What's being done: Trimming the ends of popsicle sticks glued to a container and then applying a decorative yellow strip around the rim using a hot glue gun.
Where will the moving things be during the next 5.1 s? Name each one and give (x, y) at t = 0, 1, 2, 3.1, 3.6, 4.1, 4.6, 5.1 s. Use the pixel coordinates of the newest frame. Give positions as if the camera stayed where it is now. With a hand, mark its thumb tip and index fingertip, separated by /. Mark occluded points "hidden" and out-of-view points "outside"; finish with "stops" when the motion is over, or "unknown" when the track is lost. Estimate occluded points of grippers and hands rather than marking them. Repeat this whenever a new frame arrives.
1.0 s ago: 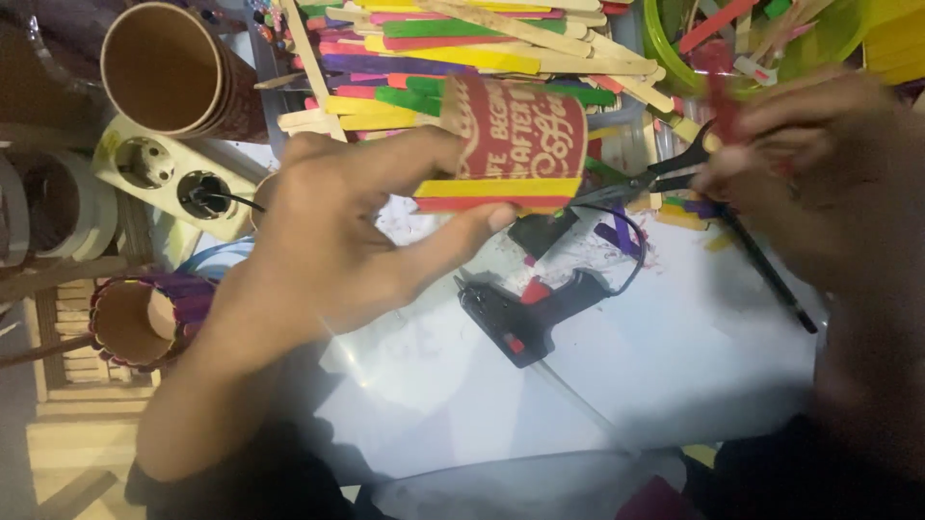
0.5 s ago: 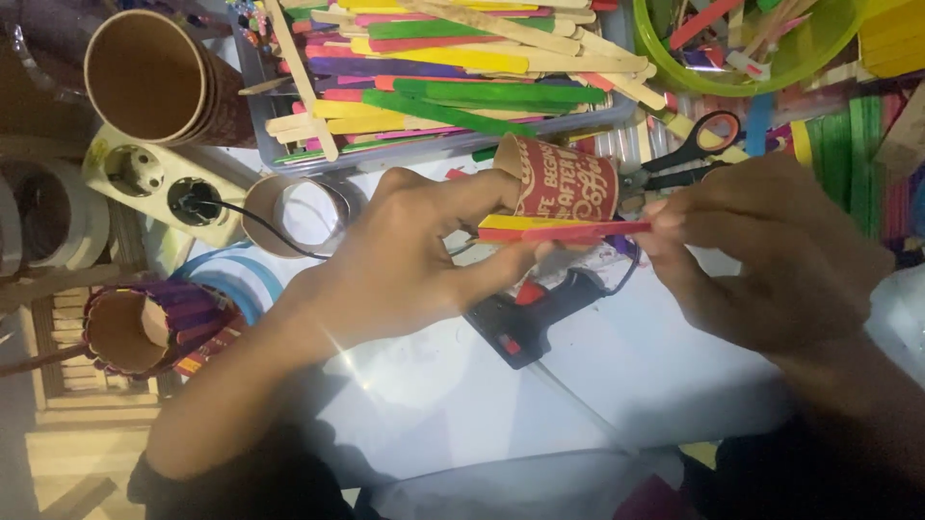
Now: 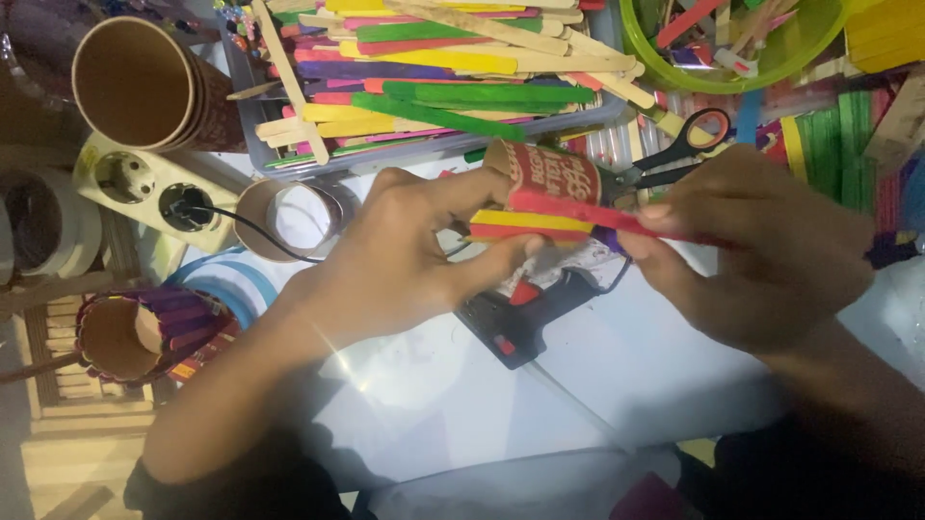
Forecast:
red printed paper coffee cup with sticks glued on: (542, 191) (531, 182) (549, 205) stops
red popsicle stick: (622, 221) (647, 212) (602, 242) (598, 236) stops
left hand: (531, 244)/(543, 204) (523, 237)/(535, 198) (551, 270)/(569, 231) (548, 265)/(564, 251) (553, 250)/(584, 225) (548, 246)/(576, 230) (547, 246)/(576, 226) (551, 246)/(574, 233)
right hand: (623, 230)/(657, 217) (626, 211)/(661, 192) (566, 245)/(605, 225) (569, 236)/(597, 220) (570, 231)/(596, 222) (575, 232)/(593, 222) (579, 228)/(591, 223) (580, 225)/(590, 223)

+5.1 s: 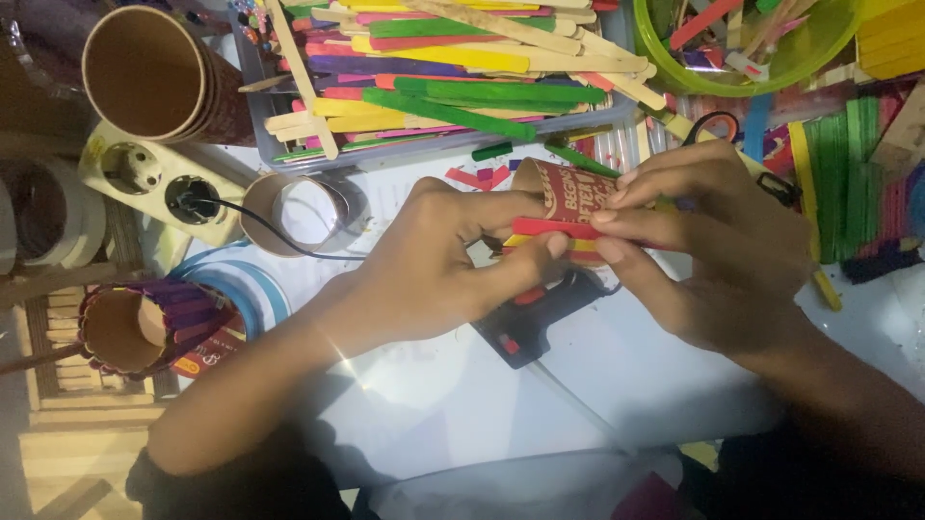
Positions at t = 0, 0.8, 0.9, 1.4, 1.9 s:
red printed paper coffee cup with sticks glued on: (568, 208) (566, 205) (562, 201) (565, 203) (563, 186)
left hand: (564, 245)/(586, 232) (564, 235)/(583, 238) (559, 228)/(568, 252) (571, 255)/(585, 248) (561, 235)/(566, 239)
right hand: (591, 225)/(602, 223) (600, 223)/(599, 226) (606, 222)/(598, 213) (574, 249)/(613, 235) (624, 220)/(643, 197)

